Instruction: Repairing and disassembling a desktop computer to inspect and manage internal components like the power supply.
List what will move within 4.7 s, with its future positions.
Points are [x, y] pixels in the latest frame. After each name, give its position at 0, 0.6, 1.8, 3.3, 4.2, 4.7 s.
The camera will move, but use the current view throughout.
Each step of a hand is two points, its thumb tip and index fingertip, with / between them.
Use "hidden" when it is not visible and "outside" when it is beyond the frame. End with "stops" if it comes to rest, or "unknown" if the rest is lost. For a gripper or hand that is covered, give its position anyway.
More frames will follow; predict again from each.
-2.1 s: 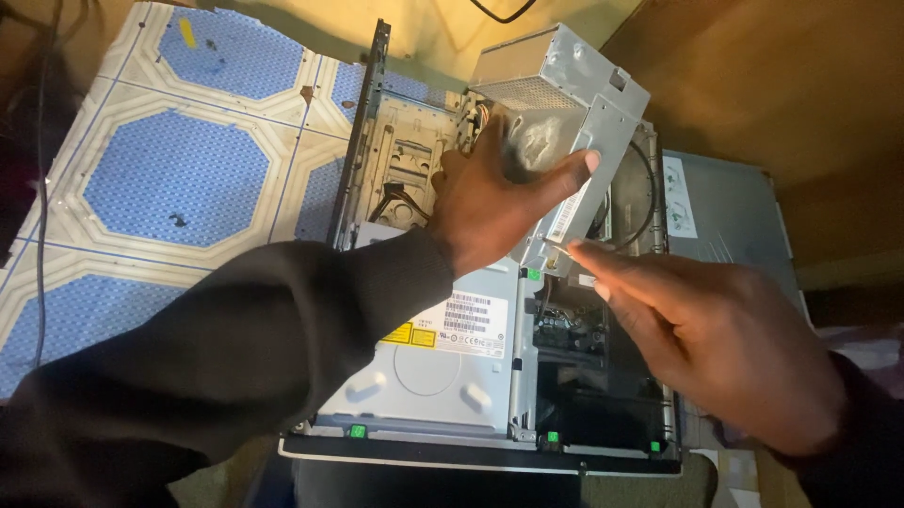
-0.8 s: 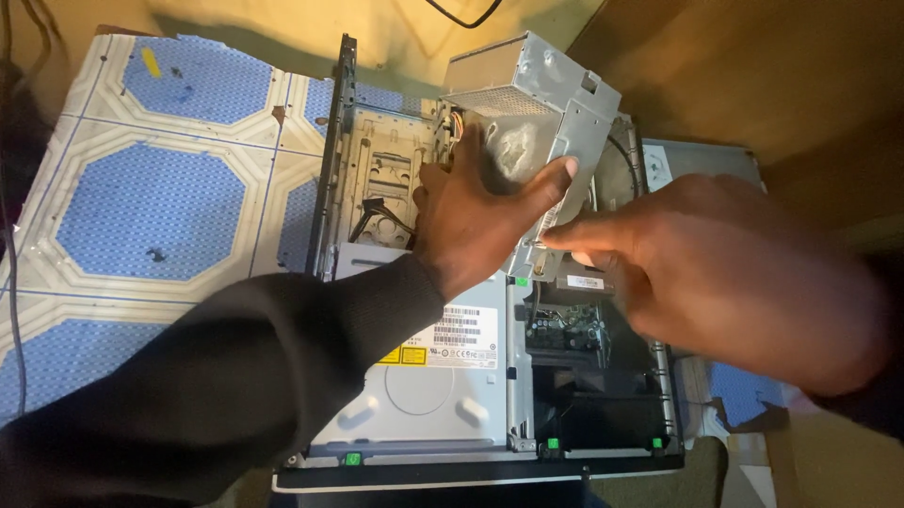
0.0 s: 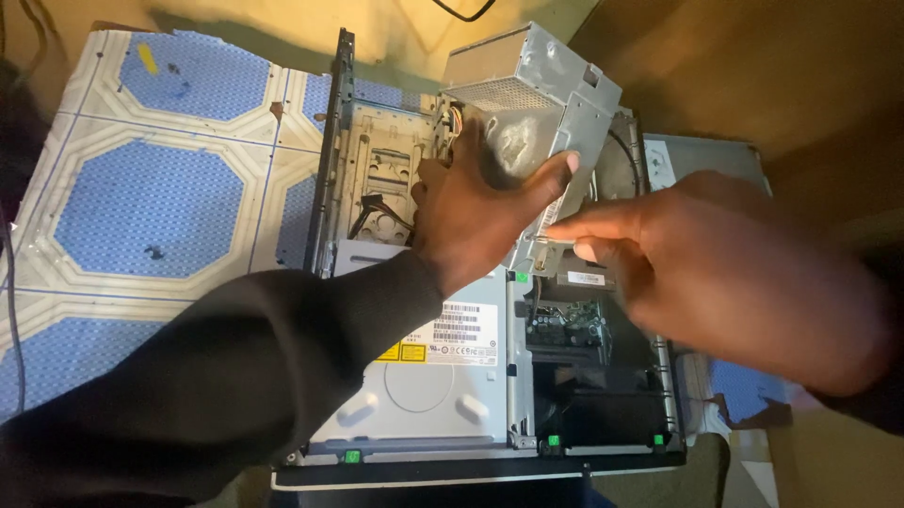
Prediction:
grey metal power supply unit: [534, 133] [532, 130] [520, 124] [465, 95] [485, 93] [507, 96]
thin metal screwdriver tool: [561, 241] [543, 235] [616, 168] [578, 162] [578, 139] [598, 133]
left hand: [569, 165]/[472, 118] [574, 175]/[491, 138] [542, 129]/[499, 119] [458, 58]/[489, 81] [468, 59]/[496, 69] [468, 50]/[487, 47]
right hand: [629, 271]/[562, 238] [648, 293]/[566, 246] [622, 205]/[628, 183] [547, 159]/[526, 149] [560, 134]/[525, 170] [594, 112]/[528, 159]

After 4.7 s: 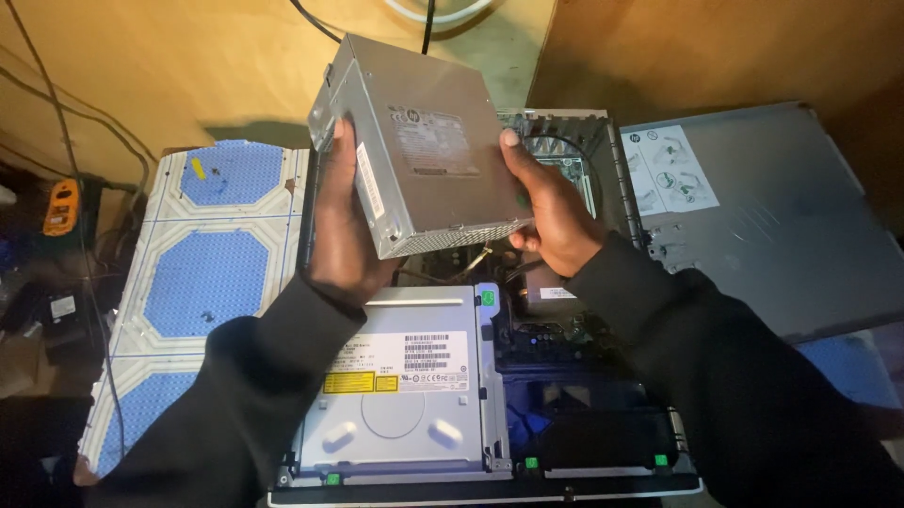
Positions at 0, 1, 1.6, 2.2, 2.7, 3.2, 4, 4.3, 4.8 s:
grey metal power supply unit: [421, 145] [457, 148] [434, 159] [417, 162] [415, 159] [418, 157] [428, 156] stops
thin metal screwdriver tool: [531, 151] [561, 131] [545, 149] [529, 165] [533, 161] [531, 157] [516, 153] [510, 156] [503, 155]
left hand: [336, 131]/[398, 109] [360, 130]/[438, 140] [380, 168]/[408, 171] [359, 154]/[401, 152] [356, 148]/[379, 169] [375, 180]/[366, 142] [367, 151]/[385, 165] [372, 155]/[373, 156] [370, 157]/[369, 145]
right hand: [511, 136]/[479, 188] [531, 140]/[498, 162] [508, 159]/[506, 193] [484, 199]/[470, 172] [487, 194]/[471, 172] [489, 179]/[491, 212] [499, 170]/[492, 211] [500, 177]/[495, 215] [490, 193]/[491, 214]

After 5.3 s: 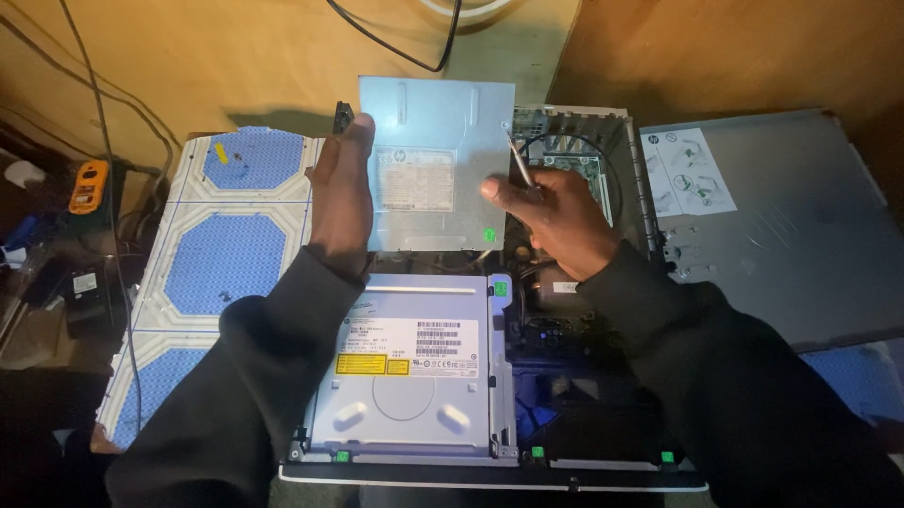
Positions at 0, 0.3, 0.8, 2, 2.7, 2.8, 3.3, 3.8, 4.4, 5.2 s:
grey metal power supply unit: [436, 164] [433, 165] [439, 153] [408, 123] [416, 124] [419, 126] [427, 129] [425, 134] [418, 136] [418, 151]
thin metal screwdriver tool: [520, 161] [522, 162] [526, 148] [566, 132] [514, 145] [509, 140] [509, 133] [500, 137] [500, 143] [577, 111]
left hand: [361, 124]/[386, 123] [359, 120]/[384, 141] [370, 125]/[395, 148] [333, 125]/[364, 114] [348, 121]/[389, 112] [350, 122]/[392, 113] [359, 117]/[403, 107] [382, 137]/[389, 138] [421, 189]/[448, 118] [421, 215]/[445, 134]
right hand: [487, 189]/[504, 218] [487, 191]/[503, 215] [508, 163]/[538, 211] [553, 137]/[524, 140] [502, 154]/[492, 180] [494, 148]/[489, 186] [496, 143]/[488, 180] [484, 153]/[484, 183] [487, 156]/[485, 189] [553, 118]/[535, 117]

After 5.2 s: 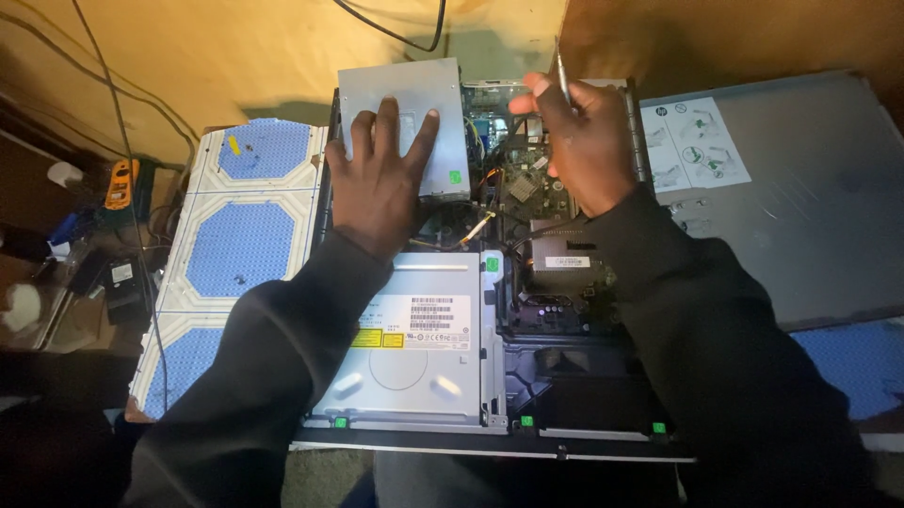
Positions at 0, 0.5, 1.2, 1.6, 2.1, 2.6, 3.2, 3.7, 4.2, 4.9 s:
thin metal screwdriver tool: [562, 76] [689, 34] [602, 79] [556, 97] [563, 96] [530, 219] [524, 249] [524, 246] [541, 303] [521, 314]
white-sleeved colored wire bundle: [476, 230] [476, 230] [476, 230] [476, 230] [476, 230] [476, 230] [471, 228] [466, 214] [442, 170] [464, 226]
left hand: [415, 196]/[431, 111] [409, 191]/[428, 118] [402, 189]/[419, 120] [405, 195]/[418, 124] [408, 204]/[419, 123] [432, 217]/[438, 147] [465, 253]/[469, 242] [464, 238]/[464, 229] [432, 188]/[439, 176] [448, 211]/[437, 166]
right hand: [536, 86]/[520, 86] [664, 22]/[648, 21] [587, 88]/[591, 85] [554, 107]/[572, 124] [560, 118]/[564, 133] [523, 230]/[523, 228] [512, 267]/[508, 248] [514, 258]/[504, 240] [527, 311]/[515, 287] [529, 335]/[522, 331]

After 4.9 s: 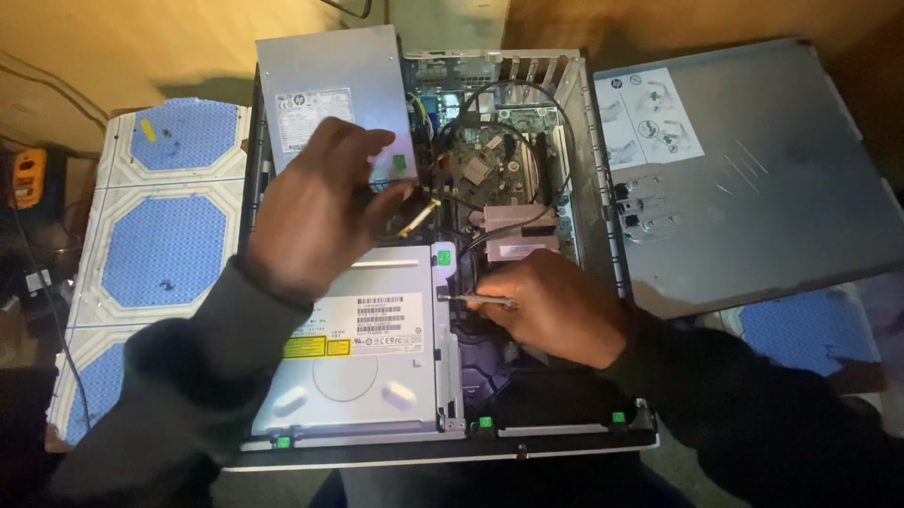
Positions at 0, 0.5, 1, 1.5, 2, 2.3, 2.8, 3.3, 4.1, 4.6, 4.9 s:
thin metal screwdriver tool: [477, 299] [497, 296] [416, 240] [335, 261] [372, 261] [373, 262] [417, 258] [435, 270] [438, 275] [437, 280] [430, 283]
left hand: [397, 193]/[382, 144] [474, 315]/[507, 261] [348, 210]/[370, 224] [289, 261]/[306, 237] [359, 247]/[360, 230] [357, 240]/[360, 228] [410, 253]/[415, 242] [452, 286]/[441, 271] [448, 288]/[442, 276] [443, 288]/[444, 270] [441, 288]/[442, 273]
right hand: [485, 320]/[479, 317] [483, 309]/[473, 282] [493, 312]/[496, 286] [494, 315]/[492, 292] [488, 328]/[480, 297] [501, 333]/[493, 307] [501, 331]/[495, 310] [500, 336]/[493, 305] [503, 339]/[495, 306] [495, 329]/[494, 316] [480, 343]/[489, 317]

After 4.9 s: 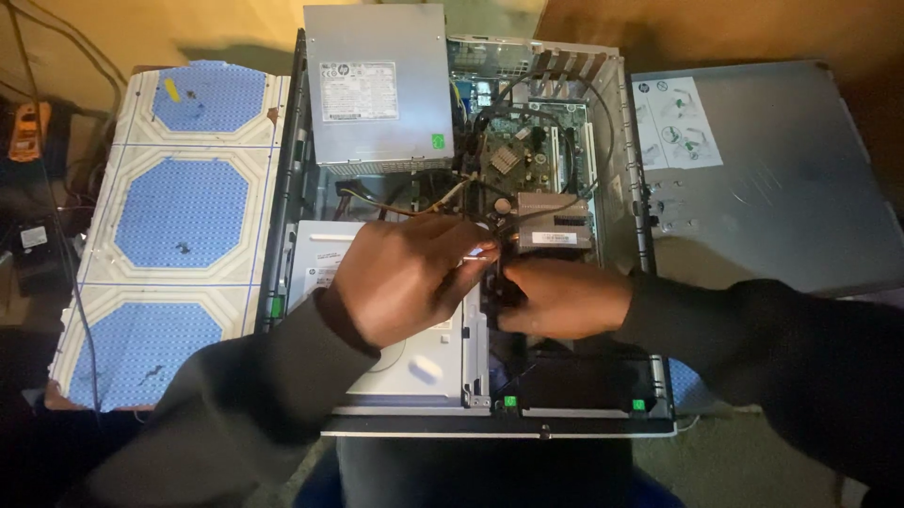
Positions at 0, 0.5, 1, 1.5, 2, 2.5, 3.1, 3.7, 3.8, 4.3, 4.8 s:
thin metal screwdriver tool: [473, 257] [476, 262] [474, 265] [467, 260] [470, 260] [461, 256] [448, 240] [445, 235] stops
looped black power cable: [606, 107] [606, 107] [606, 107] [606, 107] [606, 107] [606, 107] [594, 105] [559, 142] stops
left hand: [483, 263]/[486, 248] [488, 270]/[482, 255] [484, 273]/[486, 252] [474, 268]/[477, 247] [481, 268]/[475, 250] [473, 263]/[465, 245] [458, 242]/[446, 235] [452, 238]/[446, 231] stops
right hand: [502, 325]/[510, 301] [504, 312]/[515, 305] [509, 307]/[511, 296] [510, 312]/[514, 299] [511, 322]/[519, 309] [520, 297]/[511, 291] [579, 64]/[563, 57] [523, 94]/[514, 121] [527, 94]/[514, 122] [522, 104]/[516, 121] [521, 96]/[513, 118]

